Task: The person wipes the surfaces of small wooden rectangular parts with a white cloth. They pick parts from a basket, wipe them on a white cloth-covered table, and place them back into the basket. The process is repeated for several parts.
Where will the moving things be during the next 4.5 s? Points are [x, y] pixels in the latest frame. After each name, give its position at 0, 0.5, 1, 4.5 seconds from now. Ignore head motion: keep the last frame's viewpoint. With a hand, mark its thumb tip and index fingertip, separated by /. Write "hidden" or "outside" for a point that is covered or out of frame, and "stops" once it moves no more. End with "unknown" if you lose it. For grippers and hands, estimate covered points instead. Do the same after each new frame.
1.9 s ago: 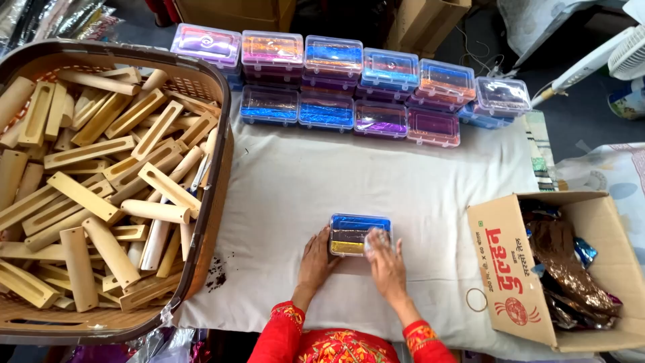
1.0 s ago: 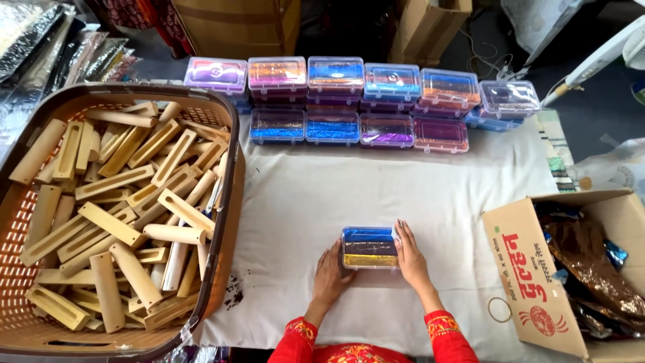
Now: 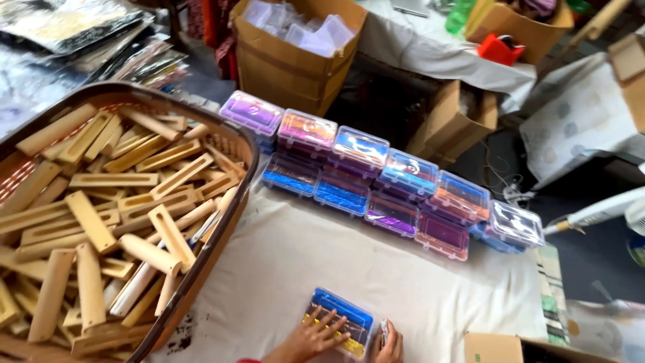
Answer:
clear plastic box with blue, brown and gold contents: [338, 323] [298, 187] [300, 167] [309, 160]
small white wiping cloth: [384, 329] [381, 331] [379, 334] [404, 309]
left hand: [330, 341]/[349, 333] [296, 206]/[310, 196] [292, 184]/[306, 170] [181, 236]/[163, 213]

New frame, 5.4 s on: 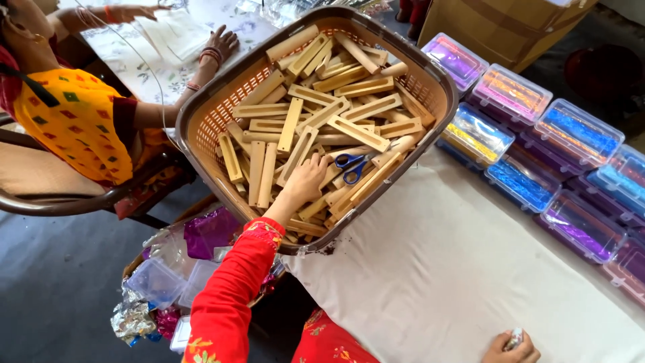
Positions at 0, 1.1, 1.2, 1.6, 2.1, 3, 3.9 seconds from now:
small white wiping cloth: [515, 338] [509, 335] [509, 334] [506, 339] outside outside [443, 310]
slotted wooden block with end holes: hidden [300, 118] [292, 125] [292, 156] [432, 314] [434, 295] [449, 310]
slotted wooden block with end holes: hidden [293, 125] [285, 129] [287, 159] [409, 290] [434, 272] [434, 272]
left hand: [320, 189]/[327, 159] [312, 140]/[305, 133] [312, 135]/[293, 122] [310, 152]/[291, 137] [439, 334]/[452, 322] [407, 298]/[417, 282] [424, 298]/[428, 303]
right hand: [510, 333]/[519, 336] [503, 329]/[515, 330] [503, 329]/[516, 330] [501, 334]/[515, 334] outside outside [443, 330]/[446, 307]

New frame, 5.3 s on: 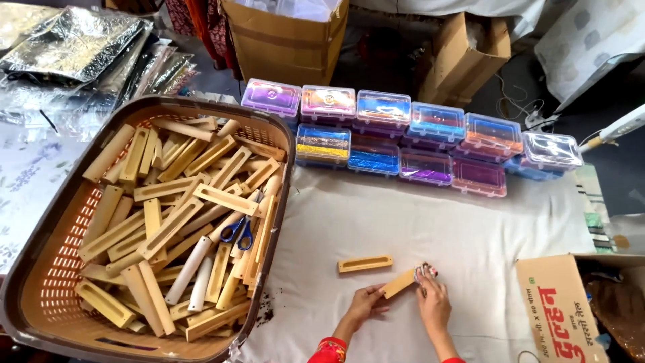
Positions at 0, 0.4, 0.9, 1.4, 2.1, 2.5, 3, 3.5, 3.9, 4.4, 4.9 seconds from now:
small white wiping cloth: [427, 270] [389, 282] [408, 275] [390, 291] [406, 271] [393, 282] [391, 286] [396, 282] [423, 264] [422, 261] [430, 260]
right hand: [419, 288]/[419, 272] [396, 303]/[390, 285] [405, 295]/[402, 274] [391, 310]/[388, 288] [409, 290]/[405, 278] [395, 310]/[388, 283] [399, 308]/[391, 286] [402, 305]/[394, 287] [420, 287]/[417, 269] [416, 283]/[410, 263] [430, 276]/[427, 255]

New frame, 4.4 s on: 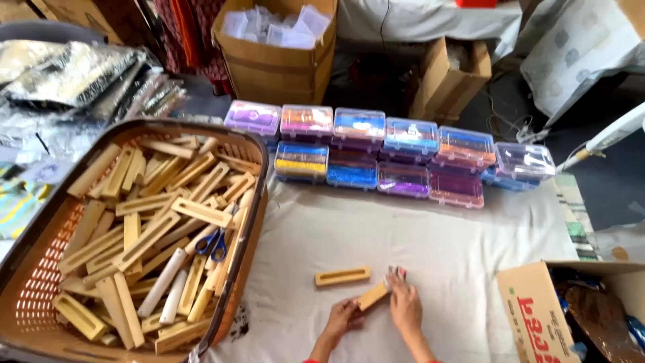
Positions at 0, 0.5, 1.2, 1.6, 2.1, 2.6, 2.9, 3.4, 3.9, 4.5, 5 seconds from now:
small white wiping cloth: [397, 274] [407, 273] [415, 298] [389, 290] [389, 297] [378, 302] [404, 291] [403, 280] [403, 286] [395, 288] [392, 288]
left hand: [355, 300]/[362, 298] [357, 301]/[362, 298] [363, 310]/[357, 288] [367, 301]/[362, 291] [363, 302]/[363, 298] stops
right hand: [392, 297]/[386, 276] [408, 290]/[404, 268] [418, 309]/[415, 294] [388, 298]/[391, 287] [383, 300]/[383, 296] [372, 309]/[373, 300] [399, 298]/[400, 288] [400, 293]/[395, 278] [398, 294]/[395, 287] [393, 298]/[390, 286] [388, 300]/[387, 283]

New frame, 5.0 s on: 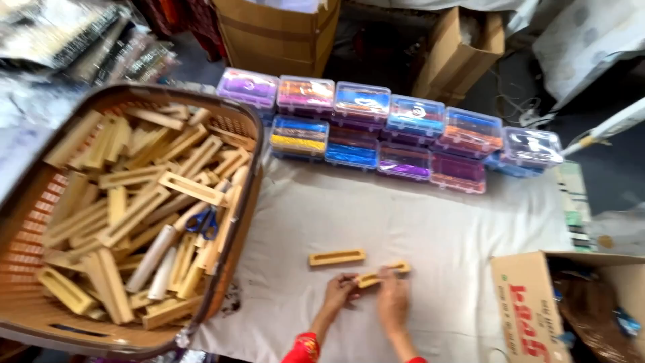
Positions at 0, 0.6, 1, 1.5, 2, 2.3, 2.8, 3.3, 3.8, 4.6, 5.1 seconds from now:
small white wiping cloth: [389, 272] [369, 278] [378, 275] [423, 282] [418, 277] [384, 279] [394, 276] [415, 276] [365, 283] [400, 269] [397, 274]
left hand: [357, 280]/[358, 275] [358, 279]/[360, 274] [359, 278]/[360, 274] [363, 284]/[365, 275] [367, 291]/[362, 283] [366, 295]/[361, 288] [366, 298]/[362, 290] [364, 299]/[364, 284] [359, 291]/[358, 276] [361, 285]/[363, 281] [364, 288]/[364, 283]
right hand: [384, 284]/[385, 267] [371, 295]/[365, 274] [380, 289]/[373, 271] [424, 290]/[426, 276] [421, 291]/[416, 277] [390, 295]/[380, 281] [398, 294]/[389, 276] [420, 289]/[418, 274] [379, 298]/[373, 281] [400, 286]/[393, 267] [394, 290]/[387, 273]

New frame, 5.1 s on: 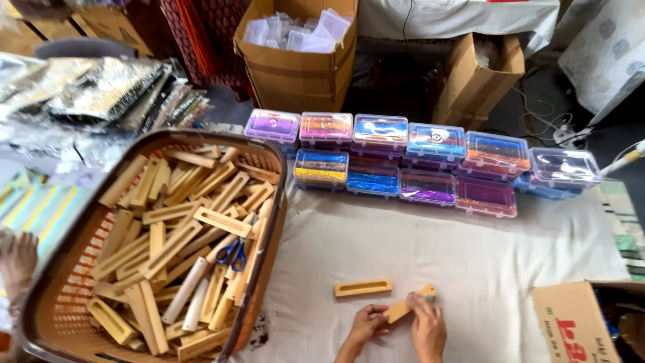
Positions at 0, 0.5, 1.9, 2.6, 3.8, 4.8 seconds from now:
small white wiping cloth: [420, 298] [424, 292] [424, 286] [414, 294] [425, 298] [424, 293]
right hand: [419, 315]/[410, 298] [420, 309]/[413, 290] [427, 304]/[417, 284] [415, 312]/[405, 290] [426, 310]/[428, 290] [427, 312]/[414, 292]

